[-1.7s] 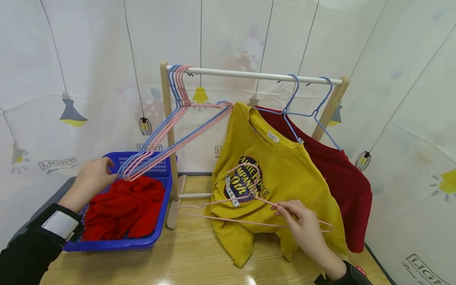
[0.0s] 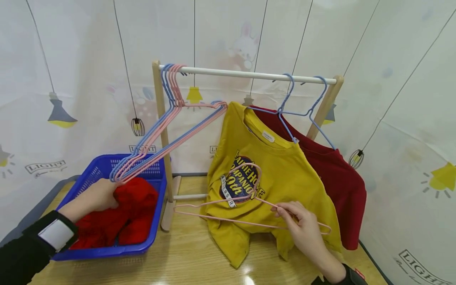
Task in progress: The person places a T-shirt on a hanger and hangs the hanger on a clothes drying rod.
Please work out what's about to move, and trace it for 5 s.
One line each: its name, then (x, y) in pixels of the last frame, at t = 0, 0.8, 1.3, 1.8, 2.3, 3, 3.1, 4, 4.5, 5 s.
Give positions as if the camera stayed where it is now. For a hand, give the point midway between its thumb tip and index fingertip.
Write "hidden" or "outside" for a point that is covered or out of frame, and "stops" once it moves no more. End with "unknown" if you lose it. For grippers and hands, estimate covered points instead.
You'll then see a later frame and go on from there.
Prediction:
bright red T-shirt: (123, 214) (99, 218) (125, 230) (199, 230) (215, 233) (243, 236) (243, 236) (215, 234) (203, 234) (204, 237)
pink wire hanger: (253, 207) (258, 201) (271, 194) (286, 187) (294, 179) (298, 177) (299, 178) (295, 181) (293, 183) (291, 185)
left hand: (128, 192) (84, 207) (122, 196) (199, 190) (228, 196) (251, 197) (249, 197) (210, 196) (206, 202) (200, 209)
right hand: (274, 205) (280, 200) (292, 196) (306, 193) (312, 190) (317, 188) (318, 188) (313, 192) (311, 192) (308, 194)

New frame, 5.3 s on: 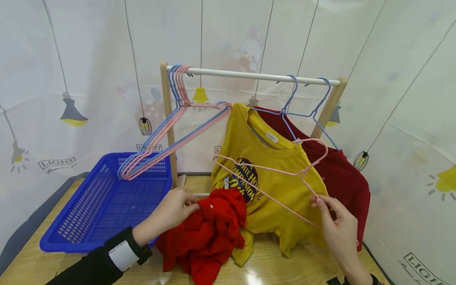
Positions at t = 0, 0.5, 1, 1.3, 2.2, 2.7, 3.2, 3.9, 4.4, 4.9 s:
bright red T-shirt: (205, 234) (207, 221) (206, 230) (205, 232) (211, 238) (212, 238) (208, 228) (204, 227) (204, 237) (214, 235)
pink wire hanger: (294, 185) (295, 183) (297, 185) (296, 185) (297, 187) (299, 187) (305, 187) (310, 191) (304, 195) (304, 195)
left hand: (202, 202) (205, 172) (206, 186) (202, 186) (210, 204) (211, 208) (211, 181) (206, 173) (206, 192) (206, 219)
right hand: (312, 195) (313, 194) (314, 195) (313, 195) (315, 196) (316, 198) (324, 198) (328, 202) (324, 205) (323, 205)

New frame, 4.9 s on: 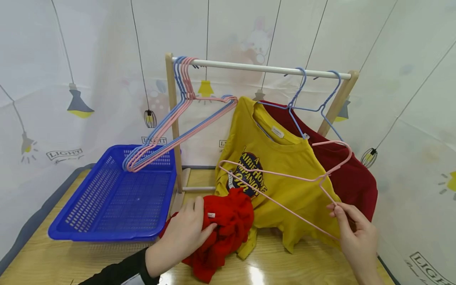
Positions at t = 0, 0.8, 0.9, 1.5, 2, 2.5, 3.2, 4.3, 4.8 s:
bright red T-shirt: (217, 230) (206, 225) (206, 223) (203, 221) (199, 221) (196, 219) (196, 221) (199, 224) (200, 226)
pink wire hanger: (309, 192) (309, 198) (306, 198) (300, 202) (294, 202) (304, 192) (297, 203) (290, 197) (286, 198)
left hand: (210, 213) (201, 177) (201, 173) (197, 165) (197, 167) (190, 159) (189, 160) (196, 172) (200, 174)
right hand: (328, 202) (328, 208) (326, 208) (322, 214) (316, 212) (322, 204) (319, 215) (311, 206) (307, 205)

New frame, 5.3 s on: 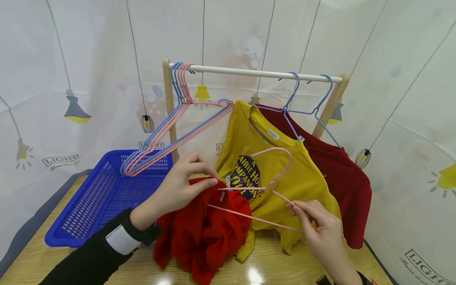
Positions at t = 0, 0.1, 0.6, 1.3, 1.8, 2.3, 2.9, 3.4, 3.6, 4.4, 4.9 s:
bright red T-shirt: (203, 230) (206, 230) (210, 229) (208, 228) (204, 222) (203, 222) (200, 224) (196, 214) (195, 213) (194, 210) (211, 212)
pink wire hanger: (266, 201) (260, 201) (251, 202) (248, 201) (247, 199) (241, 197) (239, 197) (224, 175) (223, 171) (212, 161) (200, 165)
left hand: (218, 179) (224, 180) (242, 181) (240, 183) (203, 179) (198, 183) (193, 182) (180, 172) (179, 170) (169, 167) (159, 171)
right hand: (288, 204) (284, 204) (275, 203) (268, 204) (266, 202) (259, 199) (260, 195) (255, 214) (237, 221) (249, 202) (276, 189)

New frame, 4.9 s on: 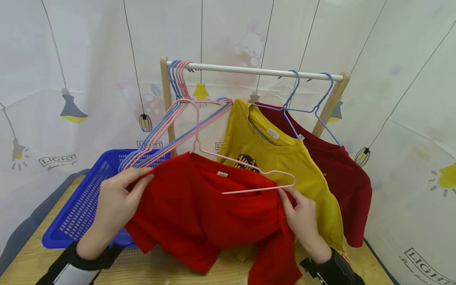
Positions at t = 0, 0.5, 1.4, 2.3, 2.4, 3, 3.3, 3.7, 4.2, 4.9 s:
bright red T-shirt: (210, 212) (211, 218) (209, 222) (202, 218) (203, 218) (210, 214) (211, 215) (214, 218) (213, 223) (215, 225)
pink wire hanger: (199, 165) (199, 173) (197, 176) (186, 164) (185, 164) (182, 171) (185, 174) (188, 181) (194, 186) (202, 193)
left hand: (158, 171) (159, 179) (159, 184) (154, 179) (154, 180) (148, 181) (148, 182) (151, 185) (156, 190) (165, 197)
right hand: (276, 188) (273, 197) (251, 199) (253, 205) (261, 198) (289, 186) (293, 188) (291, 188) (280, 189) (260, 188)

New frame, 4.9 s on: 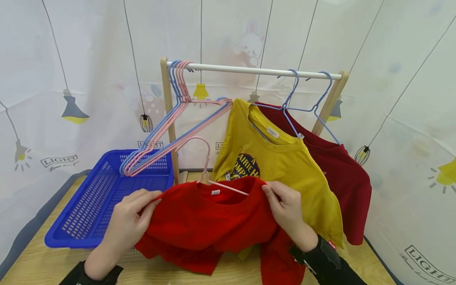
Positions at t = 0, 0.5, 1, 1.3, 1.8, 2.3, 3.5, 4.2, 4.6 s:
pink wire hanger: (202, 192) (219, 202) (216, 199) (215, 197) (209, 196) (218, 192) (234, 182) (226, 186) (221, 189)
left hand: (166, 196) (179, 201) (181, 201) (180, 200) (177, 199) (171, 194) (143, 197) (170, 188) (172, 195)
right hand: (260, 187) (248, 190) (244, 194) (249, 191) (261, 198) (267, 194) (276, 189) (268, 191) (264, 193)

